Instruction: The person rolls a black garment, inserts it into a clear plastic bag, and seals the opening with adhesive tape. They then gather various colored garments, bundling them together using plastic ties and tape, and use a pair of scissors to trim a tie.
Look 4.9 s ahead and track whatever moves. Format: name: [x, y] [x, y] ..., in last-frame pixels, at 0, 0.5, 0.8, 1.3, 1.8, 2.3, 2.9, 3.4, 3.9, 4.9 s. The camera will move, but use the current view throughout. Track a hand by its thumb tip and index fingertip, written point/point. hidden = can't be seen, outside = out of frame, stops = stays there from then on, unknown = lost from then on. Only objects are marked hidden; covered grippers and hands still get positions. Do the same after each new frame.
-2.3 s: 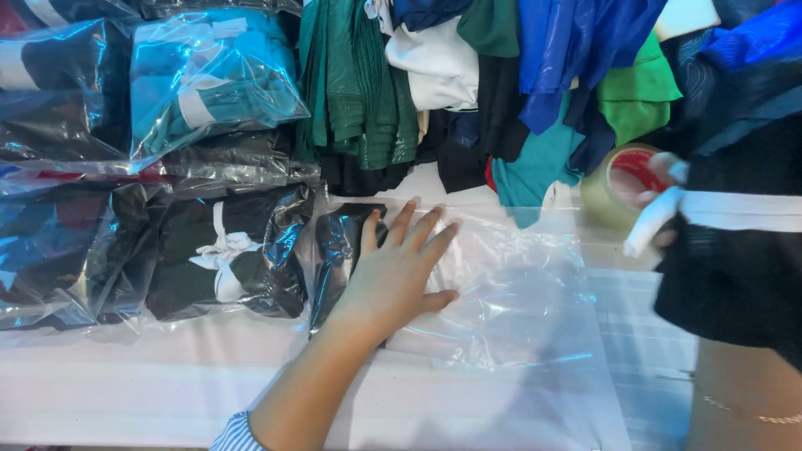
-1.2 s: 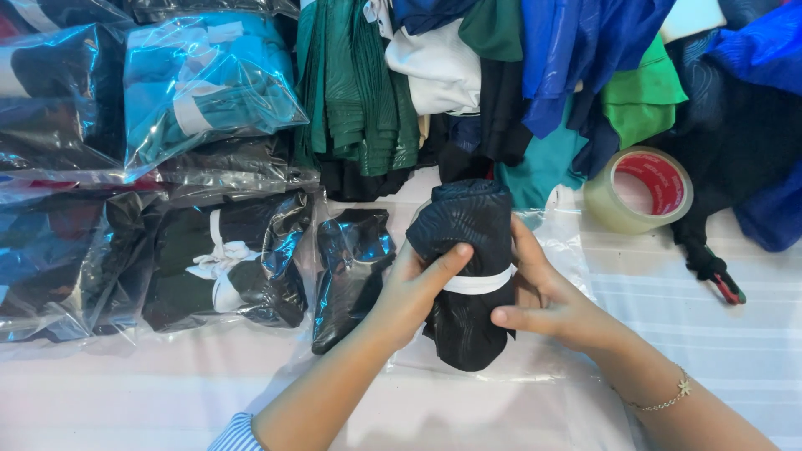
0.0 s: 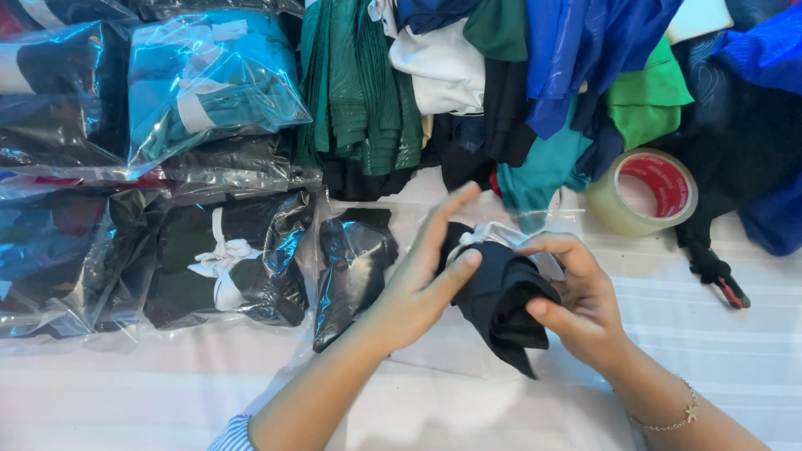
rolled black garment with white tie: [499, 294] [488, 290] [502, 294] [524, 257] [522, 268] [679, 200] [701, 199] [653, 208] [686, 185] [648, 211]
clear plastic bag: [449, 292] [449, 292] [449, 292] [449, 292] [449, 292] [463, 291] [461, 285] [440, 275] stops
left hand: [472, 246]/[475, 187] [443, 245]/[489, 223] [446, 266]/[490, 216] [512, 310]/[480, 208] [522, 327]/[505, 223] [437, 257]/[428, 205] [443, 257]/[439, 207] [414, 250]/[415, 197] [544, 323]/[584, 289] [538, 281]/[560, 277]
right hand: [531, 312]/[533, 245] [509, 346]/[514, 255] [496, 316]/[515, 237] [560, 260]/[561, 196] [531, 288]/[545, 212] [694, 199]/[629, 173] [733, 197]/[667, 170] [660, 206]/[653, 175] [666, 191]/[700, 153] [671, 199]/[635, 188]

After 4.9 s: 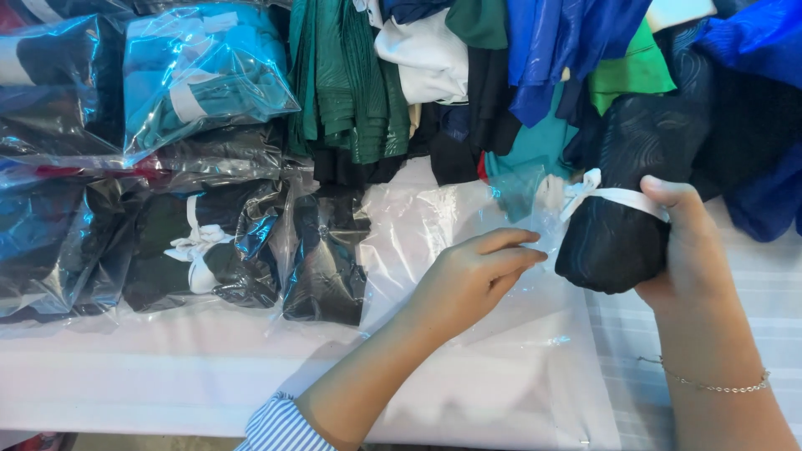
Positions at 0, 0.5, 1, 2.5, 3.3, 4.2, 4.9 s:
rolled black garment with white tie: [629, 194] [655, 200] [592, 242] [575, 266] [552, 269] [520, 249] [433, 264]
left hand: [522, 263]/[543, 259] [525, 264]/[537, 262] [522, 263]/[534, 258] [530, 277]/[531, 281] [507, 276]/[530, 271] [537, 287]/[566, 269] [567, 318]/[606, 301]
right hand: [650, 182]/[618, 172] [621, 198]/[725, 137] [565, 247]/[587, 230] [583, 234]/[573, 202] [558, 226]/[540, 221] [562, 279]/[552, 254] [532, 302]/[486, 287]

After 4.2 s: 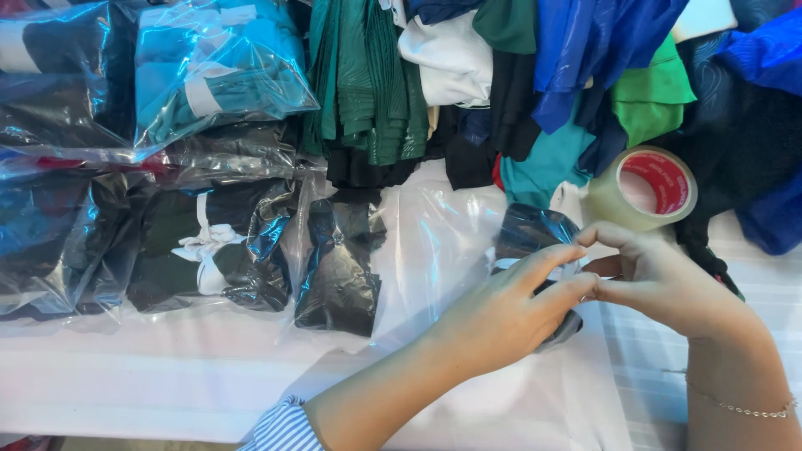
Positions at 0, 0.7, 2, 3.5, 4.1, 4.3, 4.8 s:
rolled black garment with white tie: [536, 257] [449, 270] [399, 271] [412, 262] [409, 262] [407, 262] [401, 269]
clear plastic bag: [439, 266] [451, 276] [463, 278] [480, 288] [476, 285] [474, 283] [466, 271]
left hand: [558, 297]/[591, 279] [593, 330]/[636, 315] [577, 324]/[616, 278] [477, 297]/[460, 231] [465, 288]/[454, 230] [464, 284]/[452, 228] [460, 276]/[436, 221]
right hand: [579, 288]/[568, 263] [552, 312]/[503, 295] [469, 356]/[430, 324] [484, 337]/[451, 324] [477, 331]/[466, 330] [492, 326]/[465, 326] [606, 293]/[577, 316]

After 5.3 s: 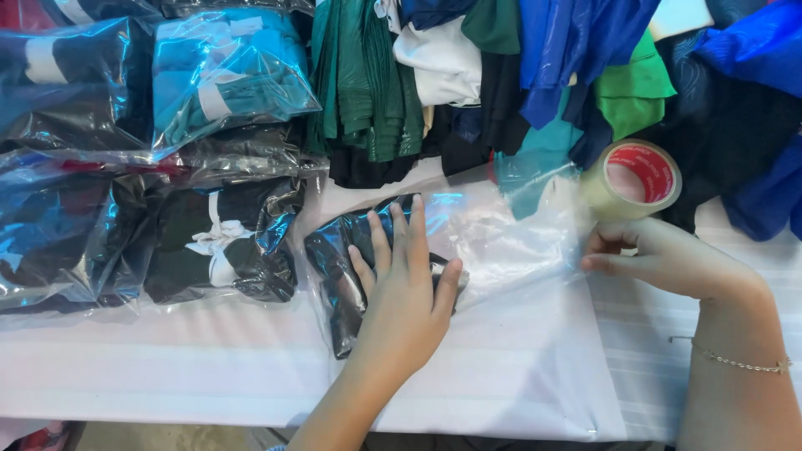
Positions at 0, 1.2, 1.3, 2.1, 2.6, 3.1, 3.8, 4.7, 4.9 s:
rolled black garment with white tie: [391, 263] [428, 312] [428, 312] [445, 302] [442, 305] [449, 289] [457, 266] [476, 204] [473, 216]
clear plastic bag: [451, 253] [441, 286] [441, 286] [454, 281] [455, 272] [462, 253] [464, 228] [498, 176] [497, 220]
left hand: [455, 262]/[420, 206] [403, 235]/[404, 241] [402, 226]/[401, 237] [415, 211]/[414, 216] [416, 205]/[410, 208] [410, 203]/[401, 223] [400, 196]/[409, 204] [415, 247]/[406, 234] [415, 266]/[412, 247]
right hand: [583, 262]/[592, 273] [523, 267]/[541, 286] [524, 263]/[538, 281] [537, 234]/[536, 246] [556, 244]/[546, 249] [551, 209]/[552, 216] [551, 221]/[551, 224] [599, 242]/[598, 232] [597, 262]/[585, 244]

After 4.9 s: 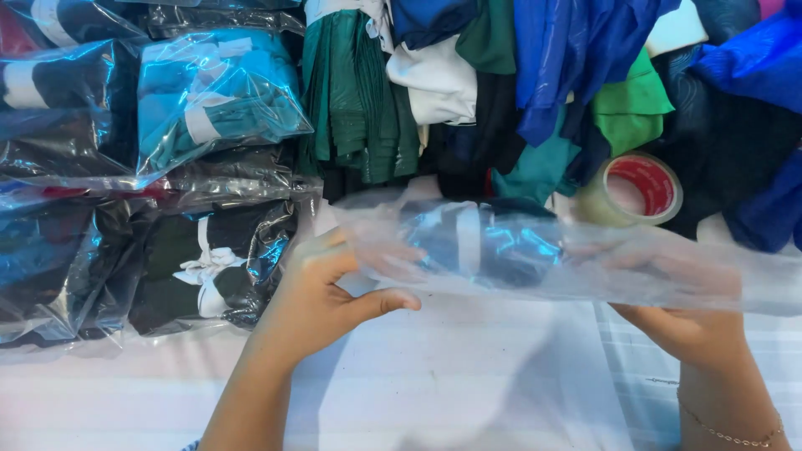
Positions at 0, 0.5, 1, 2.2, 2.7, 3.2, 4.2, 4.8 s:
rolled black garment with white tie: [476, 243] [474, 245] [460, 258] [443, 268] [450, 268] [469, 274] stops
clear plastic bag: [501, 248] [499, 245] [465, 252] [450, 264] [457, 263] [471, 267] stops
left hand: [417, 299]/[413, 278] [405, 292]/[424, 285] [406, 281]/[428, 284] [381, 267]/[383, 287] [394, 246]/[376, 249] [407, 256]/[391, 251] [410, 251]/[380, 202] [398, 258]/[449, 245]
right hand: [607, 289]/[593, 269] [598, 309]/[594, 301] [547, 289]/[537, 295] [527, 258]/[532, 283] [526, 248]/[521, 260] [538, 234]/[536, 246] [538, 243]/[535, 236] [541, 242]/[556, 200]

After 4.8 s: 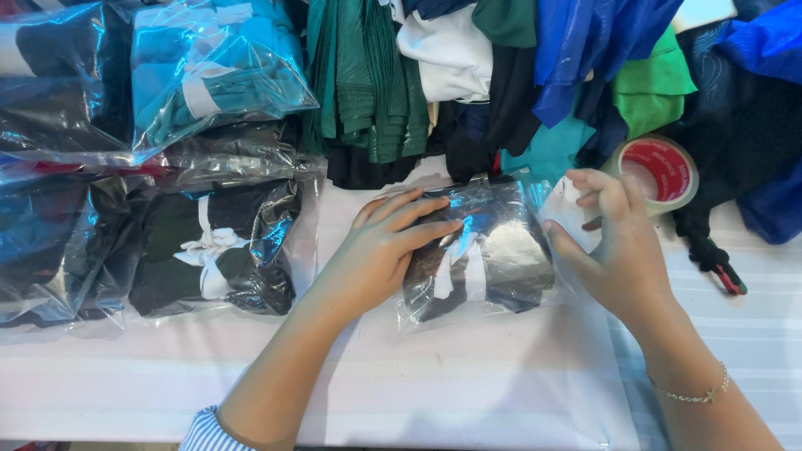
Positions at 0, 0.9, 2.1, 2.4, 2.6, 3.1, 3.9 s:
right hand: [550, 225]/[567, 183] [487, 222]/[498, 154] [460, 245]/[468, 187] [459, 244]/[467, 197] [458, 243]/[465, 199] [458, 243]/[466, 191] [459, 244]/[466, 192]

